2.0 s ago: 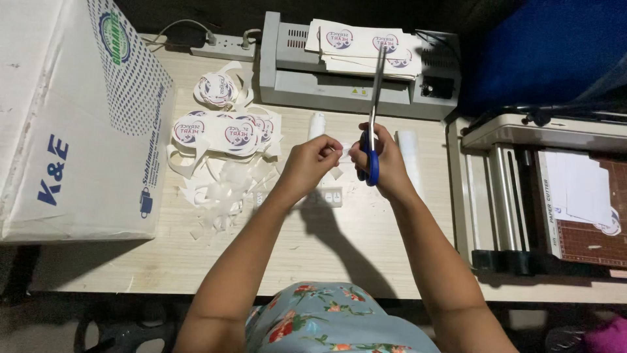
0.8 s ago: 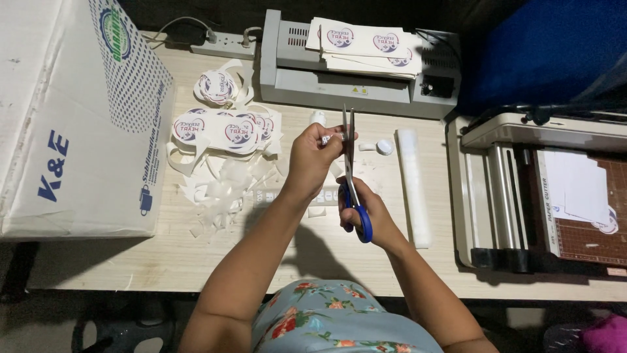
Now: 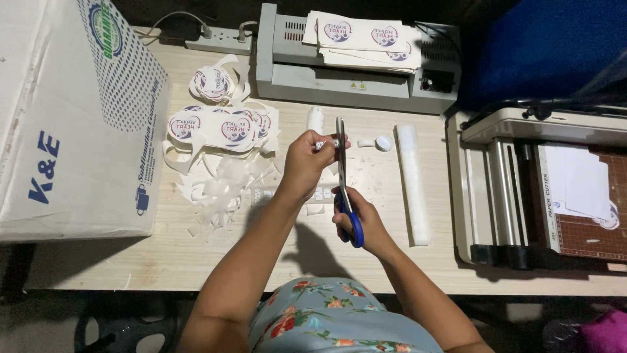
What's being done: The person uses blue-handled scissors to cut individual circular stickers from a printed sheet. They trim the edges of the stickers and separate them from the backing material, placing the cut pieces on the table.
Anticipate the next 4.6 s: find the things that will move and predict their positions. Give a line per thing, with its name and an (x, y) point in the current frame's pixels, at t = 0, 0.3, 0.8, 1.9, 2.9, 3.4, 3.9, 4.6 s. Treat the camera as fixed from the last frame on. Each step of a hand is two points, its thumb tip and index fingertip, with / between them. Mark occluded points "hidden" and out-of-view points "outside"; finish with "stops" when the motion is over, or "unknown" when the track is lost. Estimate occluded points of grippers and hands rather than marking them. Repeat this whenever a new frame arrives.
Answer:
blue-handled scissors: (344, 189) (345, 199) (373, 168) (405, 166) (362, 159) (337, 153) (356, 165) (337, 174)
long translucent lettered strip: (313, 195) (313, 195) (313, 195) (313, 195) (318, 156) (284, 180) (317, 181) (294, 186)
small translucent printed sticker: (327, 144) (327, 156) (345, 184) hidden hidden hidden hidden hidden
left hand: (332, 141)/(331, 144) (330, 154)/(330, 156) (349, 186)/(347, 187) (363, 136)/(366, 135) (331, 202)/(330, 192) (331, 214)/(329, 201) (316, 168)/(315, 166) (325, 231)/(327, 217)
right hand: (331, 216)/(331, 194) (339, 223)/(335, 204) (353, 184)/(359, 169) (389, 173)/(391, 169) (357, 176)/(365, 159) (340, 167)/(342, 154) (343, 181)/(353, 163) (345, 186)/(338, 166)

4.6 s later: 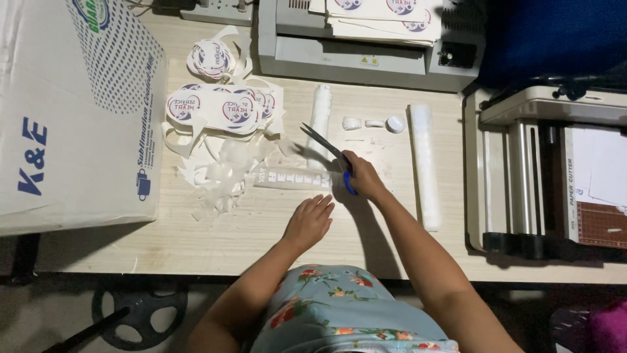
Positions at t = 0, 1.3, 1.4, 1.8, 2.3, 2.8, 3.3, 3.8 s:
blue-handled scissors: (342, 160) (411, 125) (399, 133) (437, 121) (441, 113) (375, 164) (357, 177) (352, 180)
long translucent lettered strip: (296, 179) (326, 85) (354, 74) (375, 134) (331, 115) (287, 121) (285, 125) (282, 130)
left hand: (328, 218)/(331, 204) (354, 127)/(357, 128) (354, 124)/(358, 125) (349, 149)/(348, 151) (303, 131)/(315, 130) (342, 117)/(338, 107) (345, 124)/(346, 114) (342, 124)/(342, 118)
right hand: (350, 172)/(343, 151) (379, 151)/(394, 124) (366, 158)/(381, 133) (412, 135)/(428, 114) (407, 121)/(424, 105) (357, 193)/(361, 153) (357, 218)/(341, 173) (338, 209)/(338, 183)

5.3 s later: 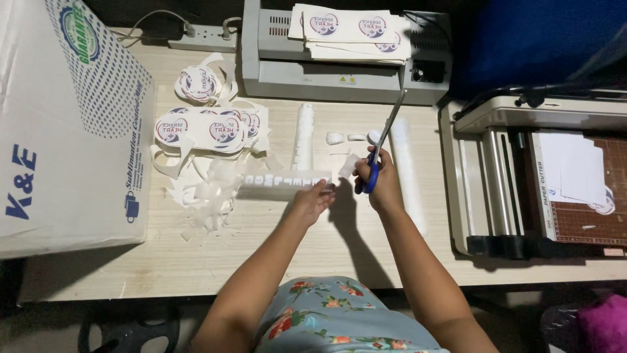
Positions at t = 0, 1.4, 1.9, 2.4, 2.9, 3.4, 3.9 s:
blue-handled scissors: (378, 150) (339, 198) (338, 198) (341, 203) (351, 207) (365, 161) (371, 160)
long translucent lettered strip: (284, 182) (278, 195) stops
small translucent 2026 sticker: (349, 167) (319, 149) (319, 149) (323, 155) (323, 168) (345, 181) (341, 167)
left hand: (324, 180)/(327, 186) (325, 147)/(330, 142) (326, 147)/(331, 141) (331, 152)/(336, 151) (332, 165)/(330, 164) (338, 176)/(336, 173) (337, 171)/(338, 169)
right hand: (357, 162)/(368, 148) (329, 232)/(326, 197) (326, 229)/(326, 200) (324, 230)/(330, 205) (345, 226)/(339, 206) (347, 188)/(351, 163) (347, 178)/(354, 159)

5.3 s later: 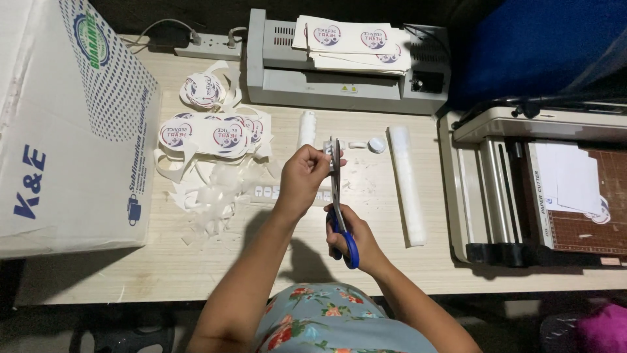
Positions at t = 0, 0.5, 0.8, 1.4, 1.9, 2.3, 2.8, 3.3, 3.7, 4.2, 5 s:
blue-handled scissors: (337, 210) (335, 209) (335, 206) (356, 183) (375, 159) (343, 207) (347, 207) (345, 212) (342, 217) (380, 169) (346, 211)
small translucent 2026 sticker: (330, 155) (331, 155) (331, 161) (329, 184) (336, 178) (330, 160) (331, 166) (331, 166) (328, 166) (338, 178) (330, 171)
left hand: (328, 155)/(329, 160) (328, 157)/(326, 161) (329, 162)/(328, 166) (330, 177)/(332, 179) (341, 180)/(338, 185) (333, 164)/(332, 168) (338, 167)/(337, 173) (334, 168)/(332, 173) (330, 167)/(329, 171) (341, 180)/(339, 176) (337, 168)/(339, 171)
right hand: (328, 237)/(324, 211) (321, 235)/(324, 212) (322, 230)/(324, 210) (339, 195)/(340, 184) (351, 180)/(358, 158) (334, 246)/(328, 203) (339, 245)/(331, 204) (332, 242)/(332, 213) (325, 246)/(330, 219) (348, 199)/(362, 164) (342, 257)/(329, 205)

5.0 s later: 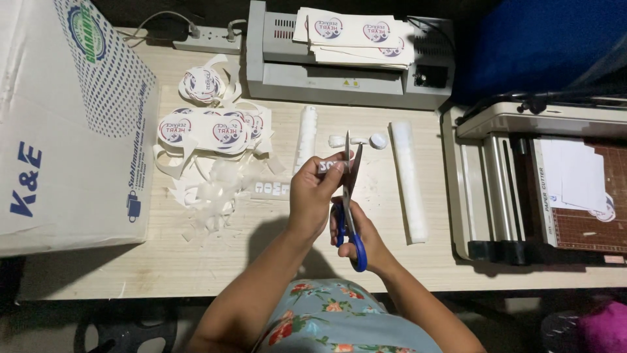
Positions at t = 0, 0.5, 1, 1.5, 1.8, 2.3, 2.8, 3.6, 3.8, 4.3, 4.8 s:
blue-handled scissors: (348, 208) (346, 208) (347, 202) (375, 157) (379, 148) (378, 154) (376, 159) (327, 159) (347, 154) (348, 192) (341, 197)
long translucent lettered strip: (283, 189) (283, 189) (283, 189) (283, 189) (283, 189) (283, 189) (283, 189) (287, 175) (301, 152) (291, 109) (303, 105)
small translucent 2026 sticker: (332, 167) (331, 167) (319, 175) (347, 182) (350, 165) (335, 131) (341, 132) stops
left hand: (339, 164)/(342, 167) (341, 164)/(344, 164) (325, 172)/(327, 168) (340, 186)/(359, 165) (343, 161)/(344, 159) (331, 123)/(331, 120) (339, 131)/(336, 116) (319, 208)/(316, 194) (322, 198)/(311, 188) (318, 154)/(315, 134) (324, 158)/(325, 131)
right hand: (344, 255)/(331, 201) (335, 247)/(331, 206) (349, 217)/(332, 204) (355, 172)/(358, 158) (358, 159)/(365, 148) (363, 162)/(368, 156) (361, 167)/(366, 162) (328, 176)/(328, 157) (331, 173)/(337, 154) (339, 215)/(340, 187) (340, 229)/(330, 201)

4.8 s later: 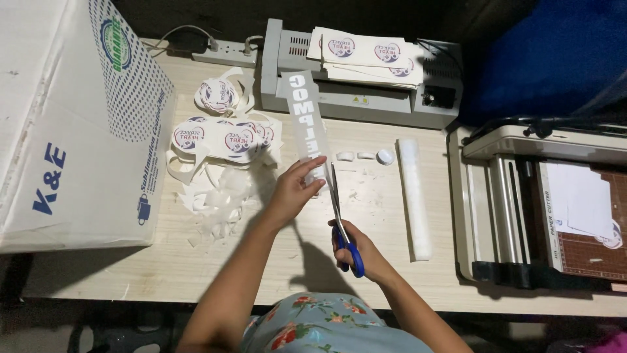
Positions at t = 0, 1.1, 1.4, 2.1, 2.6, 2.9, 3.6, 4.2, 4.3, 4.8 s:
blue-handled scissors: (339, 222) (344, 217) (343, 220) (348, 216) (350, 212) (354, 206) (357, 213) (358, 214) (357, 215) (350, 227)
long translucent lettered strip: (308, 130) (325, 134) (325, 137) (334, 155) (340, 161) (345, 166) (348, 179) (345, 193) (345, 196) (338, 213)
left hand: (324, 183)/(326, 157) (336, 191)/(337, 159) (335, 192)/(336, 161) (340, 211)/(346, 181) (340, 215)/(347, 184) (340, 220)/(349, 192) (348, 186)/(352, 163) (348, 202)/(354, 180) (348, 205)/(355, 184) (339, 217)/(348, 201)
right hand: (336, 253)/(328, 224) (335, 245)/(334, 223) (332, 246)/(333, 226) (339, 235)/(333, 214) (341, 227)/(335, 214) (349, 224)/(341, 206) (349, 231)/(341, 209) (348, 230)/(344, 210) (350, 229)/(344, 210) (347, 233)/(338, 228)

